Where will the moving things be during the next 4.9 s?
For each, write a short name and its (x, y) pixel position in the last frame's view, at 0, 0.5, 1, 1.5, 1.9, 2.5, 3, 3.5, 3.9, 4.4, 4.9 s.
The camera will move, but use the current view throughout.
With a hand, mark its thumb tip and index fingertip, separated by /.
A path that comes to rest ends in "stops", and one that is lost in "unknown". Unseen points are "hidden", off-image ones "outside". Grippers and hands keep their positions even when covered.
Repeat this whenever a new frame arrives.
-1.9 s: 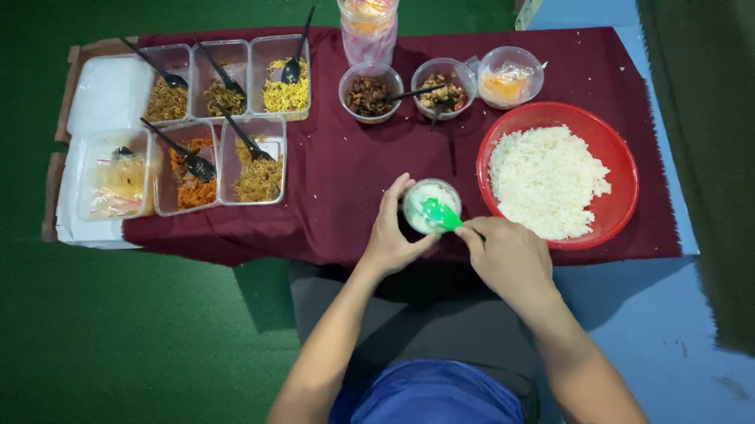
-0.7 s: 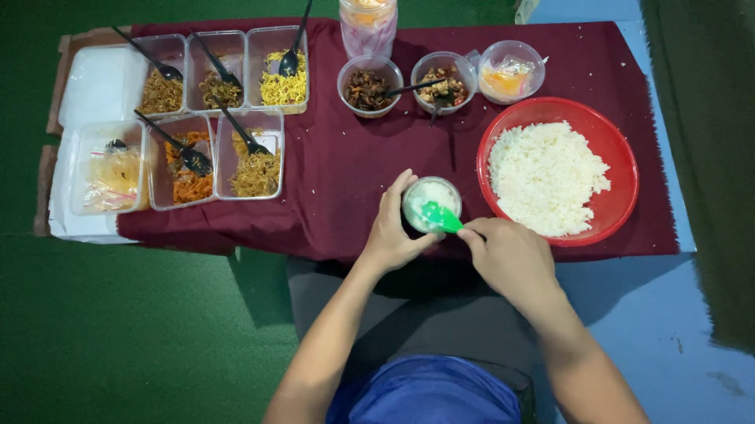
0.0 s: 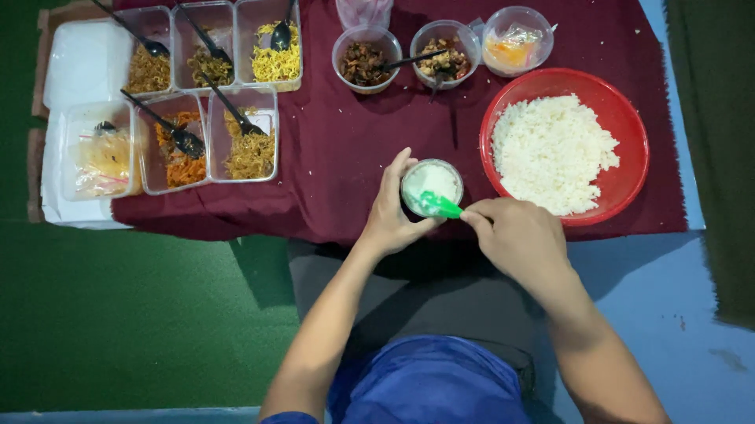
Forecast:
green plastic rice spoon: (451, 210) (453, 192) (453, 196) (454, 196) (454, 202) (637, 171) (602, 157) (589, 157) (578, 154) (583, 160) (474, 191)
right hand: (468, 213)/(468, 215) (465, 205)/(467, 209) (472, 203)/(471, 206) (468, 208)/(469, 211) (475, 208)/(474, 210) (649, 198)/(645, 182) (606, 176)/(612, 172) (593, 178)/(596, 165) (584, 178)/(588, 166) (594, 176)/(598, 165) (494, 212)/(487, 194)

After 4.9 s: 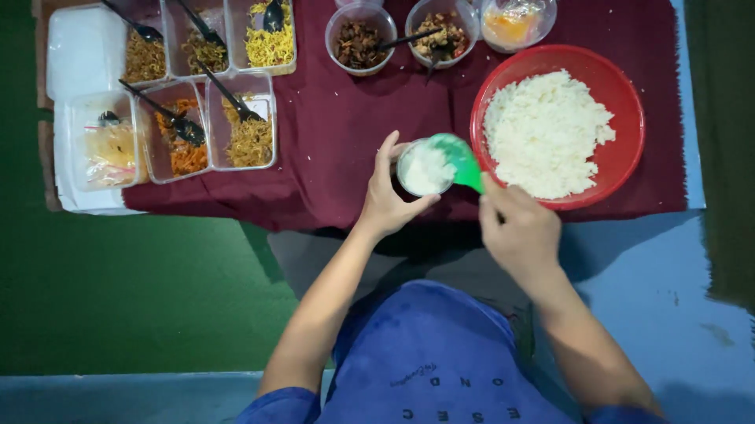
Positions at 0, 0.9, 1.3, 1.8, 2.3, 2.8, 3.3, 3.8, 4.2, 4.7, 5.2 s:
green plastic rice spoon: (470, 175) (459, 164) (463, 169) (445, 173) (438, 178) (447, 165) (432, 176) (447, 157) (439, 172) (441, 164) (440, 163)
right hand: (489, 195)/(482, 178) (477, 181)/(474, 167) (482, 179)/(483, 180) (466, 180)/(463, 185) (448, 191)/(455, 205) (458, 181)/(461, 185) (451, 187)/(441, 190) (471, 171)/(462, 170) (450, 185)/(448, 187) (459, 175)/(452, 172) (459, 170)/(456, 173)

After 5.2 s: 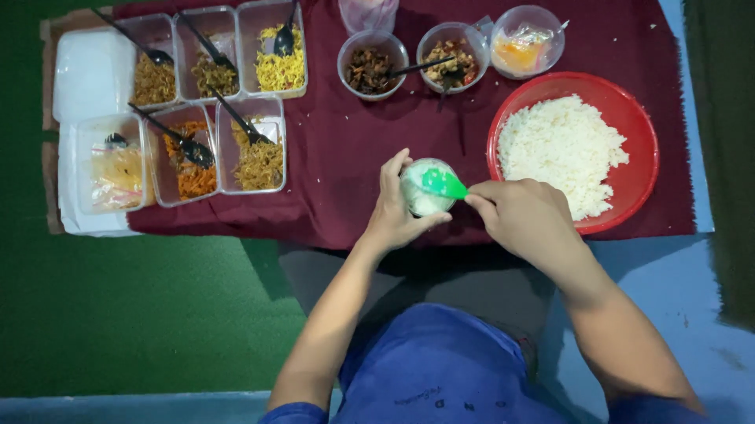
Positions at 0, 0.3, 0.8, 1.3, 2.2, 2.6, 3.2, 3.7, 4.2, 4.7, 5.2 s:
left hand: (446, 218)/(404, 151) (436, 216)/(404, 148) (441, 220)/(402, 147) (441, 222)/(401, 149) (430, 213)/(392, 147) (432, 212)/(394, 146) (437, 212)/(390, 146) stops
right hand: (474, 196)/(470, 198) (472, 207)/(466, 210) (475, 201)/(469, 197) (470, 206)/(468, 207) (463, 206)/(460, 213) (464, 200)/(463, 207) (465, 202)/(467, 212) (465, 200)/(461, 204) (464, 199)/(461, 203) (465, 201)/(464, 203) (468, 199)/(469, 207)

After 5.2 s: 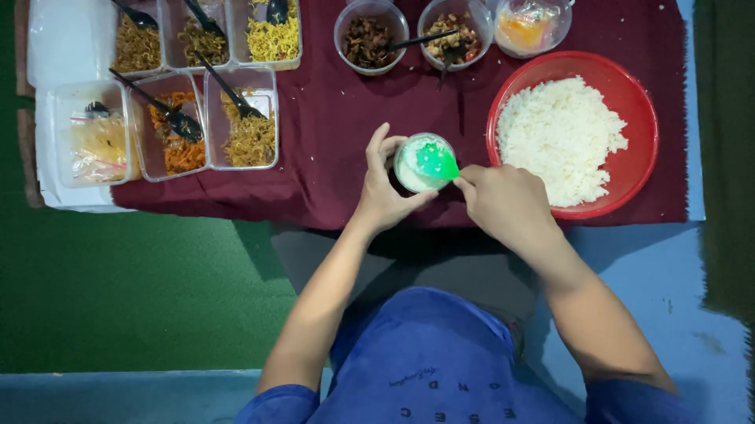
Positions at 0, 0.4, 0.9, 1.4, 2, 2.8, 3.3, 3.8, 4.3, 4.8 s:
green plastic rice spoon: (448, 168) (451, 164) (448, 175) (441, 175) (612, 166) (559, 143) (530, 143) (536, 151) (508, 163) (460, 144)
left hand: (434, 194)/(383, 125) (434, 196)/(387, 126) (431, 194)/(384, 125) (428, 191)/(382, 125) (430, 194)/(386, 128) (428, 194)/(389, 128) (430, 191)/(397, 127) (434, 192)/(402, 128) (431, 193)/(384, 124) (433, 195)/(389, 123)
right hand: (464, 180)/(464, 189) (473, 169)/(468, 175) (465, 185)/(461, 189) (464, 184)/(460, 184) (618, 188)/(619, 200) (576, 166)/(573, 167) (545, 179)/(541, 155) (547, 165)/(546, 155) (526, 181)/(519, 159) (485, 174)/(479, 160)

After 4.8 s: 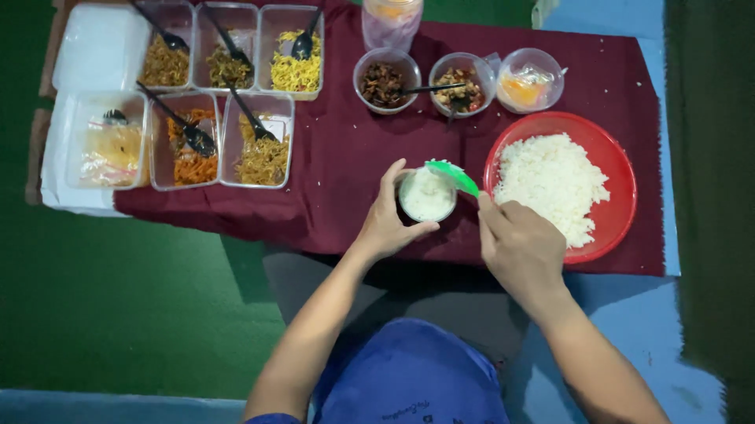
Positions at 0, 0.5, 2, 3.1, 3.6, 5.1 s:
green plastic rice spoon: (467, 184) (464, 184) (469, 211) (446, 219) (450, 213) (447, 211)
right hand: (488, 213)/(483, 200) (479, 212)/(476, 202) (495, 227)/(479, 219) (458, 227)/(470, 241) (471, 222)/(471, 230) (459, 224)/(467, 238)

